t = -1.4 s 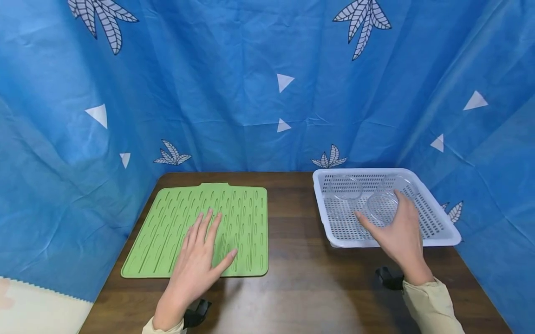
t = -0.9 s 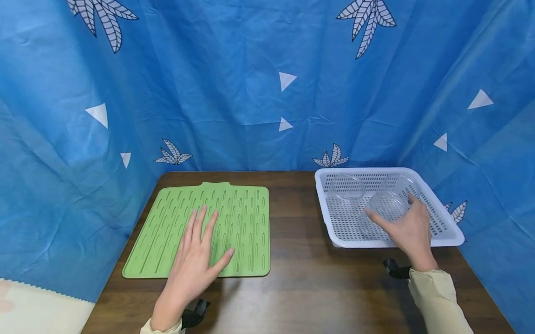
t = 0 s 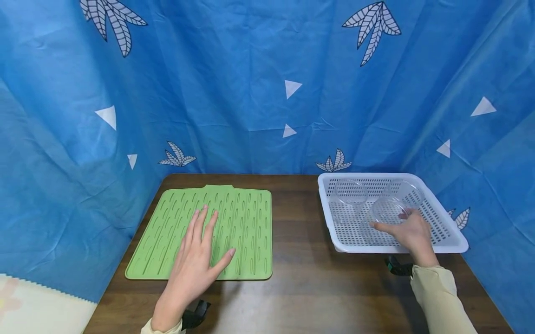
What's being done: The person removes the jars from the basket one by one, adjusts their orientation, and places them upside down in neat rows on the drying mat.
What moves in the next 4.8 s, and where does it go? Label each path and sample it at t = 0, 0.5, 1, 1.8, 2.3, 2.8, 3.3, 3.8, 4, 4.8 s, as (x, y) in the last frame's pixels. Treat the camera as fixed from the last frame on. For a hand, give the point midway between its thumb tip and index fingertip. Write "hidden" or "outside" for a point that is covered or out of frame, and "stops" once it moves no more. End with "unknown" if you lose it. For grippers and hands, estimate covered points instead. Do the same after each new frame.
clear plastic jar: (386, 215) (387, 214) (383, 202) (331, 205) (300, 208) (290, 213) (287, 216) (280, 218) (280, 219) (281, 226)
left hand: (223, 231) (220, 230) (221, 226) (240, 217) (259, 214) (271, 216) (268, 220) (263, 219) (261, 220) (261, 225)
right hand: (395, 219) (396, 215) (385, 200) (328, 204) (290, 207) (271, 208) (269, 215) (267, 235) (284, 222) (296, 219)

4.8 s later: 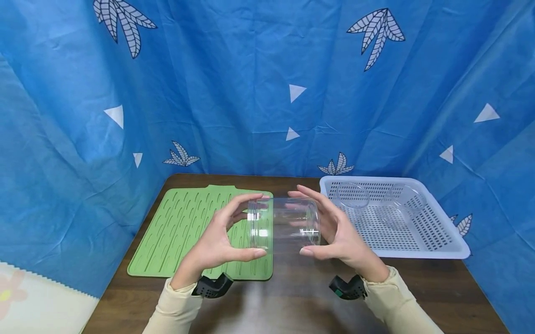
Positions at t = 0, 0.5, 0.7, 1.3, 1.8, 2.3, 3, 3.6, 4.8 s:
clear plastic jar: (283, 225) (283, 224) (282, 223) (270, 212) (258, 196) (244, 185) (207, 179) (184, 184) (177, 197)
left hand: (263, 224) (262, 224) (261, 224) (247, 220) (223, 229) (198, 243) (164, 266) (160, 270) (157, 272)
right hand: (299, 219) (300, 220) (299, 220) (286, 207) (265, 191) (241, 178) (200, 171) (172, 176) (159, 187)

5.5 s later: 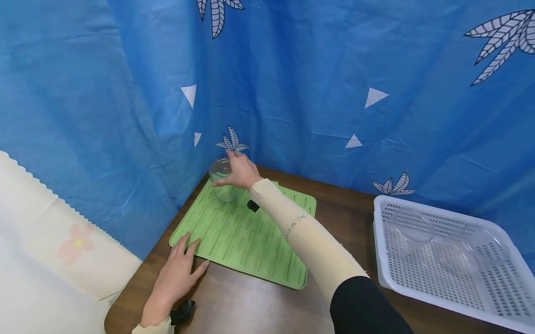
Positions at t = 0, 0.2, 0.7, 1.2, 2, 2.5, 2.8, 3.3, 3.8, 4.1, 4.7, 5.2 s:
right hand: (217, 166) (222, 165) (243, 162) (287, 158) (379, 164) (422, 180) (437, 191) (432, 213) (423, 226) (421, 230) stops

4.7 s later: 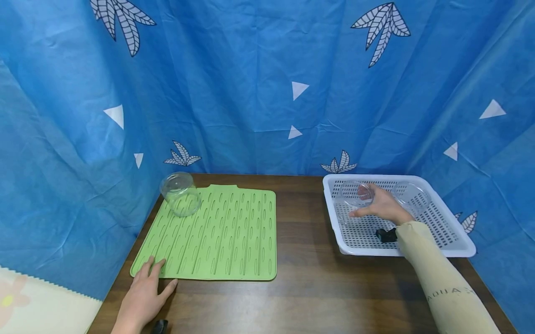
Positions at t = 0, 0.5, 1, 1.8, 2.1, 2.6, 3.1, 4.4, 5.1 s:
clear plastic jar: (355, 199) (356, 199) (360, 192) (340, 172) (327, 170) (309, 169) (296, 175) (290, 184) (287, 187)
left hand: (167, 273) (166, 273) (167, 269) (197, 212) (218, 197) (253, 177) (274, 174) (270, 183) (265, 187)
right hand: (356, 201) (356, 199) (363, 189) (340, 173) (327, 170) (305, 169) (286, 170) (272, 197) (304, 180)

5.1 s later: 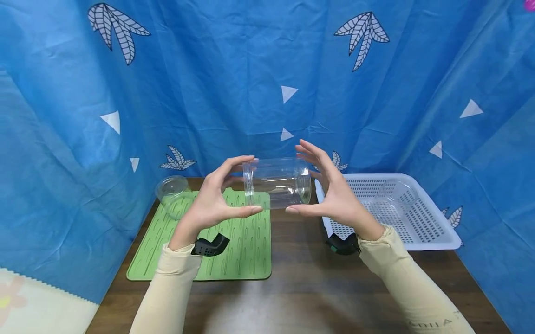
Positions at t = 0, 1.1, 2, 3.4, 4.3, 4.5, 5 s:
clear plastic jar: (278, 183) (275, 187) (259, 181) (233, 178) (217, 191) (215, 193) (213, 194)
left hand: (257, 184) (253, 186) (234, 193) (169, 260) stops
right hand: (293, 176) (291, 182) (273, 173) (231, 170) (210, 184) (205, 185) (200, 188)

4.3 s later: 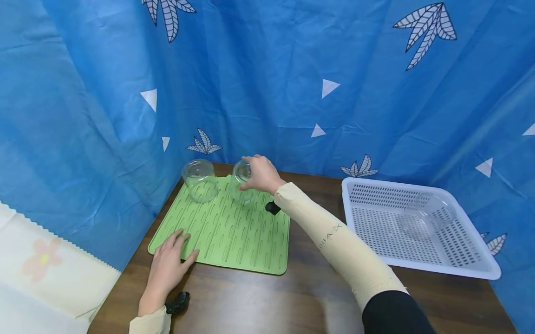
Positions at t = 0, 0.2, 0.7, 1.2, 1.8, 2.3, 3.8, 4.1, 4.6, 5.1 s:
right hand: (238, 174) (233, 174) (228, 177) (228, 177) (231, 172) (241, 166) (401, 133) (435, 153) (452, 186) (450, 200)

